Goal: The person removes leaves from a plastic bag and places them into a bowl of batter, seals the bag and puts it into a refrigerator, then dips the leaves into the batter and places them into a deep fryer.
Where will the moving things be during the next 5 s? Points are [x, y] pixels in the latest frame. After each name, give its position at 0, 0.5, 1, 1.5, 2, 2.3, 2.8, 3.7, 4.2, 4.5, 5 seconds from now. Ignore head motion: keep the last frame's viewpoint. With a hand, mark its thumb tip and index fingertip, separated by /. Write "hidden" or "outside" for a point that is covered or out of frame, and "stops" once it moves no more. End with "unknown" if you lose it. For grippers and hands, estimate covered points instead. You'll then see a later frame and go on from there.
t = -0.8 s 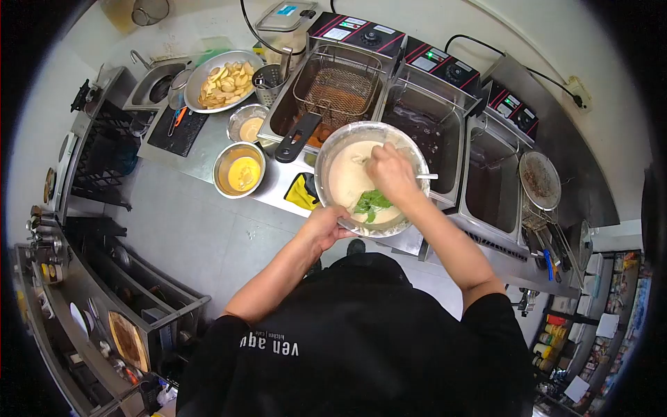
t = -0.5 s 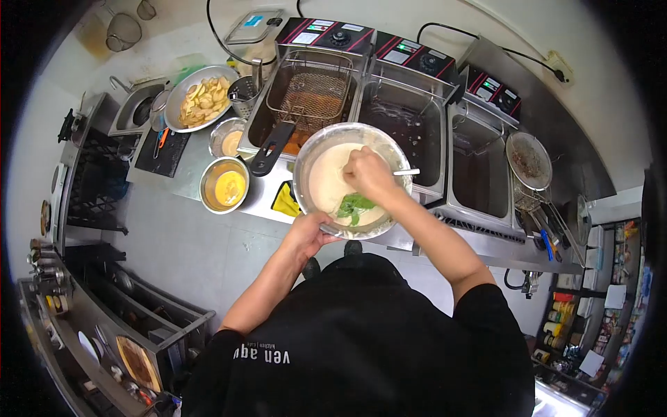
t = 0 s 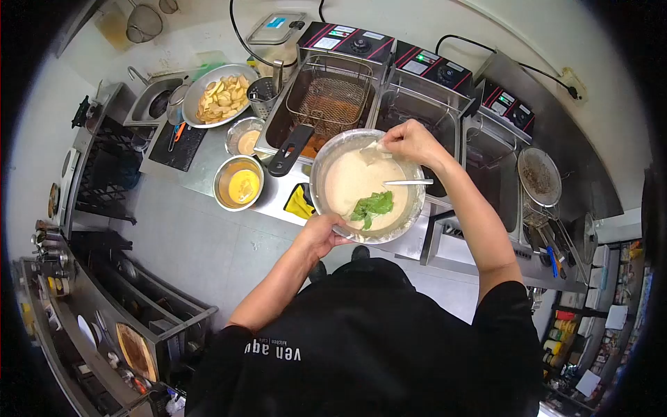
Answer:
large steel bowl of batter: [367, 187] [367, 186] [367, 186] [355, 195] [367, 189] [371, 182] stops
battered green leaf: [373, 153] [379, 145] [389, 140] [414, 121] [410, 126] stops
battered green leaf: hidden hidden hidden hidden hidden hidden [384, 196] [368, 170] [367, 169] [365, 178] [372, 154]
left hand: [343, 220]/[347, 213] [343, 219]/[346, 211] [342, 218]/[345, 212] [327, 230]/[330, 225] [339, 223]/[340, 220] [348, 215]/[350, 208] stops
right hand: [387, 148]/[385, 146] [388, 142]/[384, 133] [400, 134]/[399, 131] [420, 117]/[418, 115] [425, 112]/[427, 110] [401, 183]/[403, 180] [398, 201]/[405, 198] [371, 170]/[377, 168] [374, 166]/[373, 162] [376, 156]/[377, 158] [386, 148]/[387, 147]

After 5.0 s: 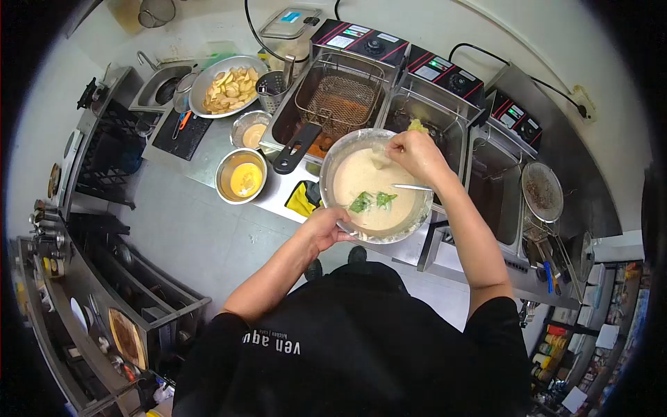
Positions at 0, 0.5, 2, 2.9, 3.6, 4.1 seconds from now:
battered green leaf: [379, 158] [383, 167] [444, 137] [435, 159] stops
small green leaf: [386, 199] [386, 199] [386, 199] [386, 199] [379, 200] [365, 179]
right hand: [394, 153]/[394, 153] [393, 167]/[393, 168] [459, 135]/[459, 132] [418, 182]/[419, 178] [386, 196]/[391, 195] [378, 171]/[384, 170]

